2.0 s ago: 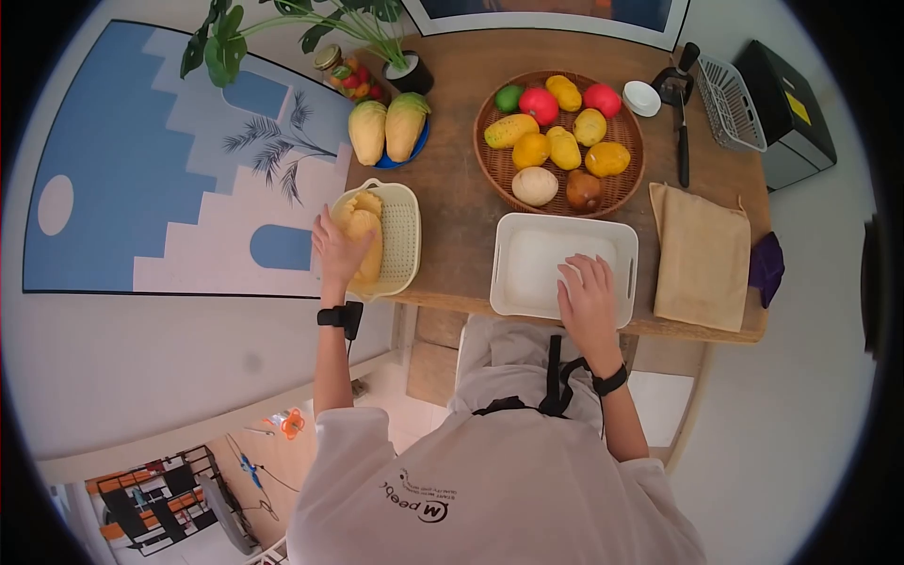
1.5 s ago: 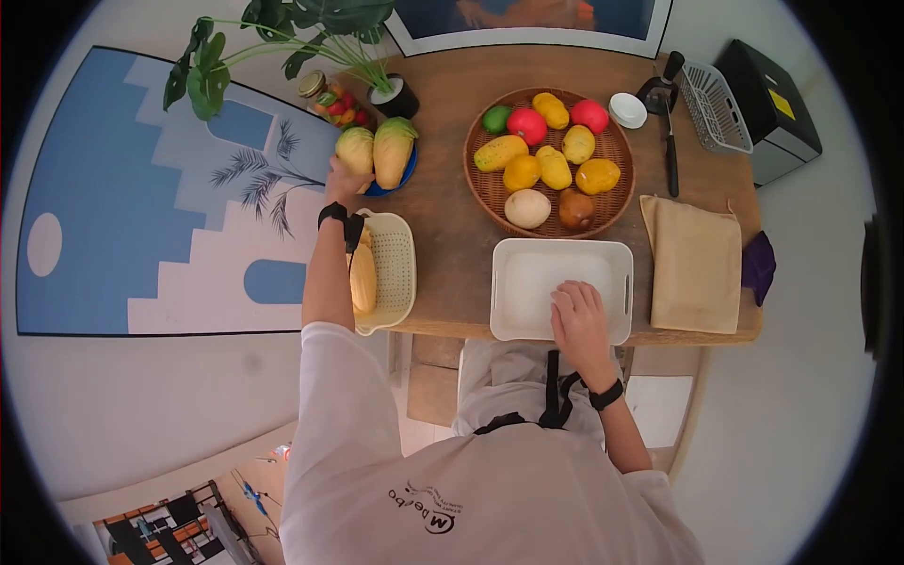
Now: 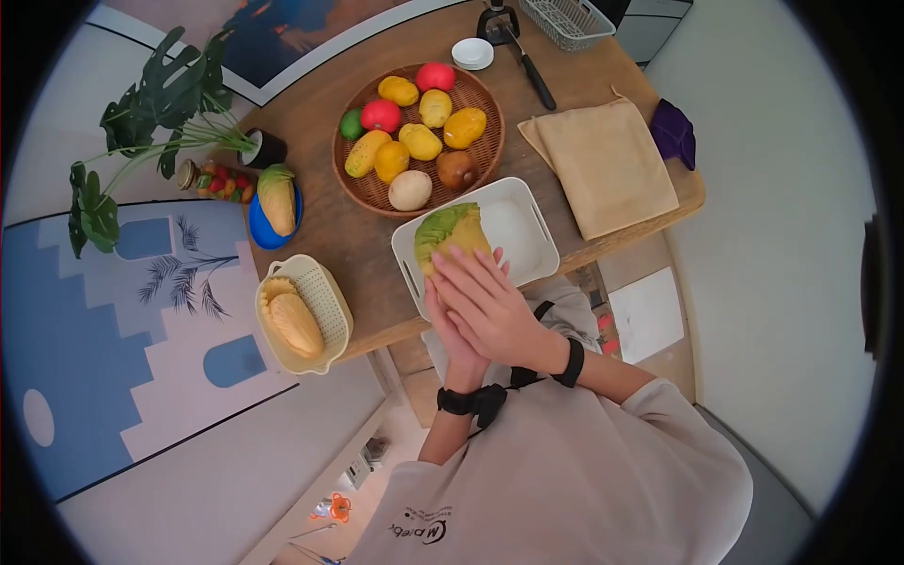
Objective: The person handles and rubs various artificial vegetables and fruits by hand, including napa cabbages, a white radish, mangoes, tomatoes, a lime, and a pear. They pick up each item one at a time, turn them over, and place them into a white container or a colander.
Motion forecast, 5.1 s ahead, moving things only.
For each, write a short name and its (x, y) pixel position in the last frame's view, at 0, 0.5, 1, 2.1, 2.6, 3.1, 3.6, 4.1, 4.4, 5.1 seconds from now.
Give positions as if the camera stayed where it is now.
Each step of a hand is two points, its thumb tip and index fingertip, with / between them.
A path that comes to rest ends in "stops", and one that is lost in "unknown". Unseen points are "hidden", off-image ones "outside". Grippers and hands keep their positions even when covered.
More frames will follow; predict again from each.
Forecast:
yellow napa cabbage with green leaf tips: (452, 247) (441, 261) (441, 270) (455, 292) (446, 268) (460, 270) (433, 285) (439, 270) (438, 272) (429, 292)
left hand: (424, 280)/(463, 244) (410, 286)/(439, 253) unknown
right hand: (455, 310)/(443, 278) (454, 318)/(436, 282) (464, 320)/(458, 262) (463, 306)/(456, 252) (450, 330)/(433, 286) (448, 329)/(430, 288) (449, 315)/(433, 271) (455, 337)/(430, 302) (455, 345)/(427, 311) (458, 334)/(436, 298)

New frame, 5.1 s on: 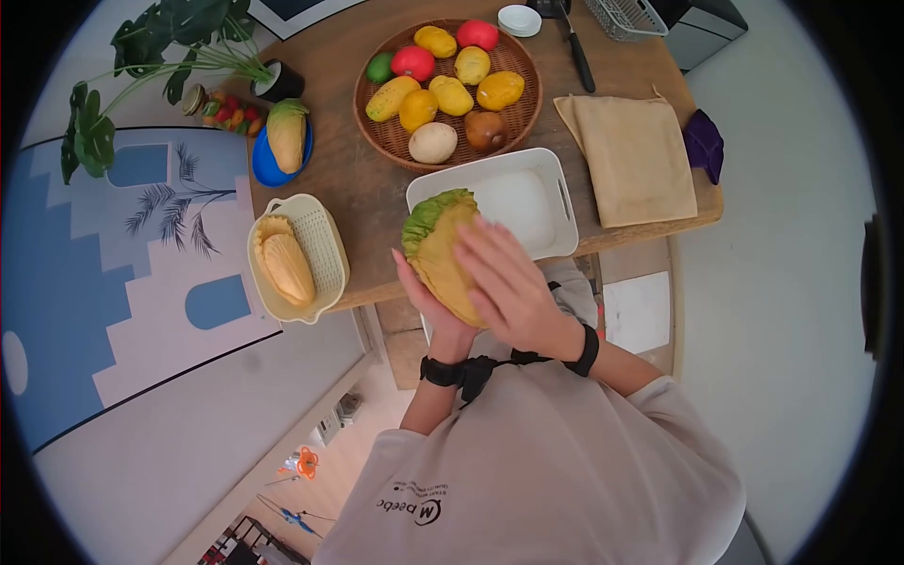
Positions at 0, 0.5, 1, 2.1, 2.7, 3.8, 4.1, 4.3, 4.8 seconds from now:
yellow napa cabbage with green leaf tips: (446, 251) (462, 256) (467, 272) (451, 248) (452, 237) (456, 257) (449, 261) (453, 250) (463, 234)
left hand: (394, 255)/(432, 215) (417, 255)/(469, 217) (423, 261)/(473, 221) (407, 249)/(441, 224) (412, 253)/(441, 230) (405, 254)/(442, 217) (401, 256)/(438, 220) (404, 258)/(454, 212) (420, 252)/(430, 225)
right hand: (472, 301)/(456, 259) (475, 323)/(457, 277) (492, 301)/(483, 243) (472, 292)/(462, 236) (465, 309)/(446, 263) (474, 289)/(473, 221) (473, 304)/(464, 244) (467, 323)/(451, 274) (464, 312)/(439, 270)

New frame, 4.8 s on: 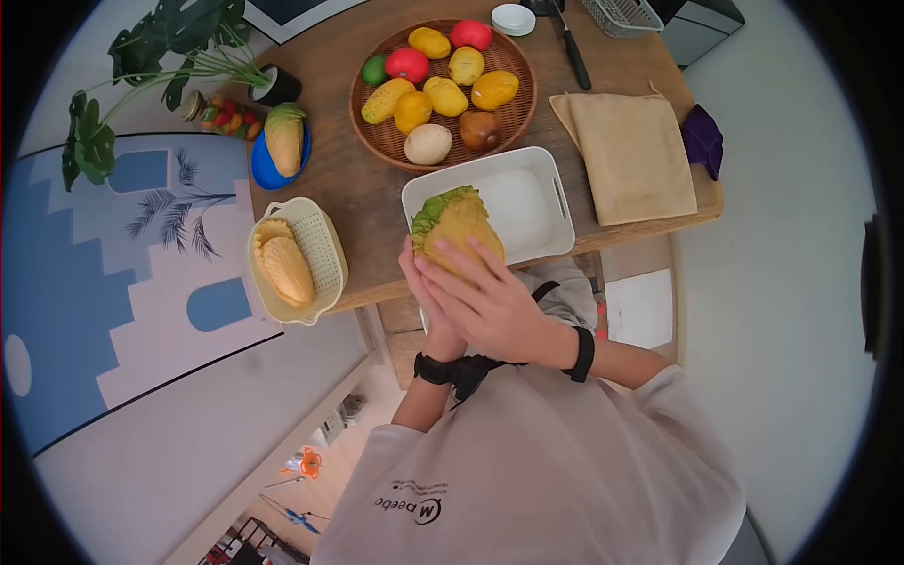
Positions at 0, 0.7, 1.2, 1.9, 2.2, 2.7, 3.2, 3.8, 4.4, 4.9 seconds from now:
yellow napa cabbage with green leaf tips: (456, 234) (447, 240) (474, 252) (486, 252) (489, 252) (484, 256) (488, 242) (470, 237) (461, 232) (497, 193)
left hand: (414, 253)/(425, 226) (394, 235)/(429, 206) (415, 219)/(435, 195) (431, 216)/(456, 201) (440, 220)/(456, 199) (441, 223)/(447, 194) (420, 219)/(448, 196) (406, 220)/(432, 181) (408, 218)/(424, 176) (439, 240)/(443, 193)
right hand: (459, 312)/(432, 270) (465, 291)/(477, 225) (478, 302)/(486, 221) (494, 301)/(498, 221) (494, 297)/(498, 218) (489, 301)/(492, 223) (499, 293)/(501, 218) (481, 288)/(492, 215) (470, 286)/(489, 214) (493, 253)/(504, 199)

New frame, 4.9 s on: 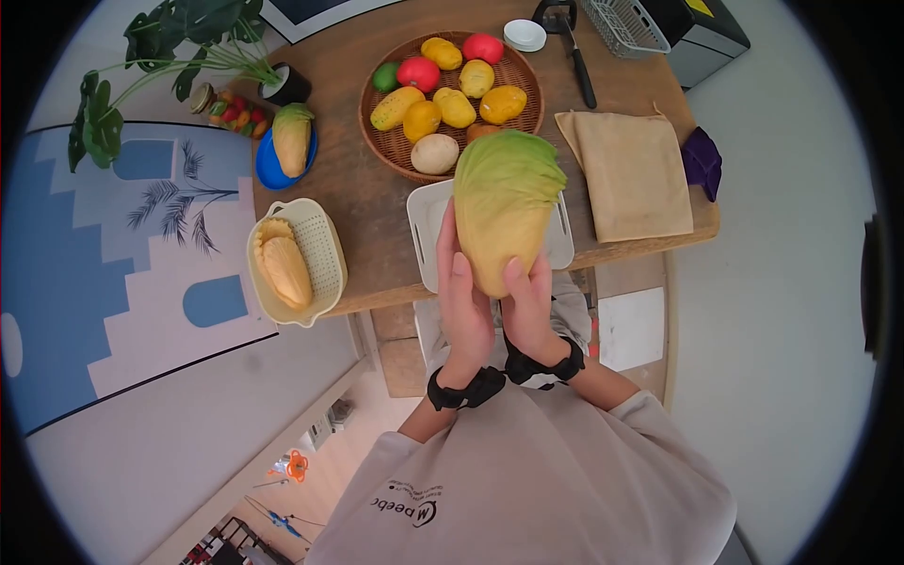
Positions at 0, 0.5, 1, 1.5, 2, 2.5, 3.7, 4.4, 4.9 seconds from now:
yellow napa cabbage with green leaf tips: (504, 206) (494, 230) (487, 211) (475, 222) (486, 240) (479, 246) (474, 251) (475, 244) (482, 239)
left hand: (446, 248)/(450, 203) (428, 243)/(442, 201) (439, 255)/(431, 206) (462, 265)/(412, 205) (426, 252)/(424, 201) (412, 243)/(411, 182) (413, 224)/(446, 200) (419, 232)/(446, 205) (420, 233)/(446, 204)
right hand: (498, 264)/(509, 212) (493, 287)/(508, 222) (477, 275)/(501, 205) (483, 288)/(503, 213) (491, 274)/(506, 206) (472, 274)/(505, 207) (469, 296)/(494, 210) (484, 284)/(489, 214) (495, 279)/(499, 210)

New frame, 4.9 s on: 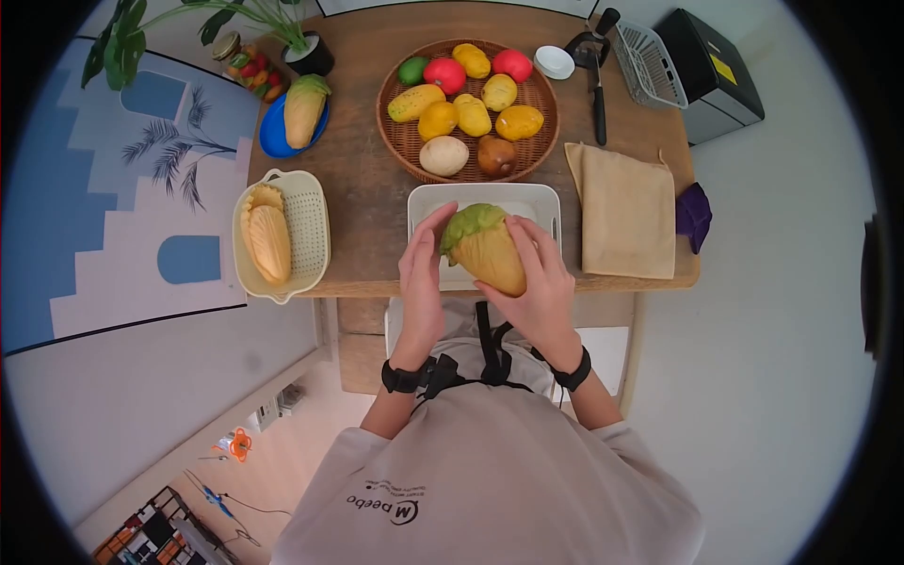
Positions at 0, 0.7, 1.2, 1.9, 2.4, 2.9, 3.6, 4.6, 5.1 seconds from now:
yellow napa cabbage with green leaf tips: (483, 247) (486, 261) (487, 275) (505, 263) (504, 291) (505, 276) (502, 278) stops
left hand: (425, 229)/(455, 206) (432, 220)/(474, 199) (438, 225)/(476, 209) (465, 247)/(484, 209) (476, 263)/(501, 241) (478, 261)/(496, 232) (470, 259)/(488, 235) (472, 258)/(486, 231) (456, 247)/(477, 225)
right hand: (486, 288)/(507, 222) (519, 269)/(491, 249) (509, 302)/(494, 269) (517, 305)/(516, 250) (520, 326)/(513, 263) (513, 321)/(512, 259) (500, 319)/(511, 251) stops

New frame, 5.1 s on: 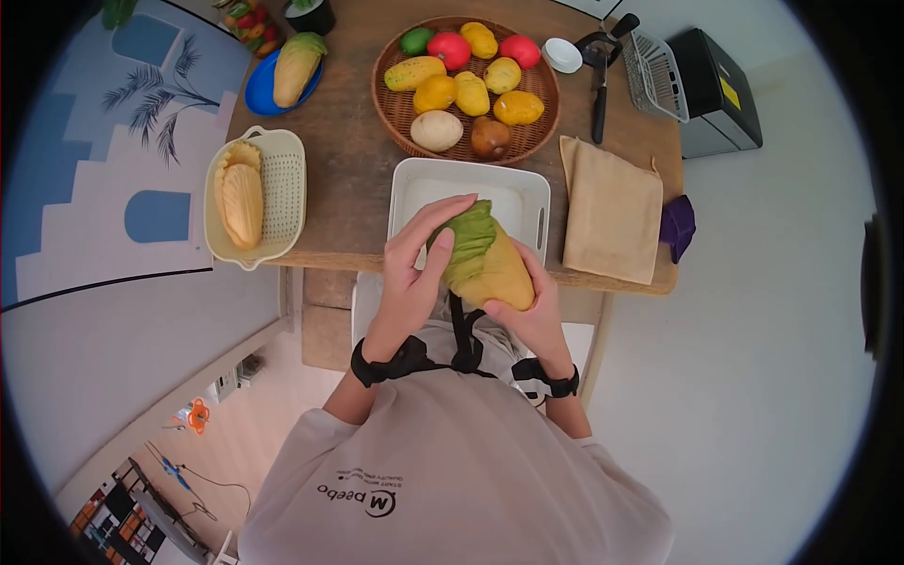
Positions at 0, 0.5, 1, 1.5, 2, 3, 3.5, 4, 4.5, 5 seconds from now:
yellow napa cabbage with green leaf tips: (486, 257) (465, 269) (454, 268) (452, 242) (459, 250) (445, 266) (436, 252) (446, 234) (447, 214) (443, 222)
left hand: (448, 226)/(472, 206) (415, 219)/(464, 204) (407, 223)/(459, 197) (398, 234)/(424, 210) (415, 251)/(447, 229) (397, 232)/(454, 207) (403, 258)/(436, 232) (392, 251)/(435, 212) (414, 236)/(441, 217) (412, 232)/(440, 211)
right hand: (477, 308)/(495, 242) (487, 315)/(488, 256) (461, 322)/(488, 244) (448, 305)/(487, 229) (444, 313)/(494, 229) (434, 330)/(469, 241) (432, 316)/(485, 233) (447, 287)/(496, 218) (435, 274)/(450, 220) (449, 274)/(461, 222)

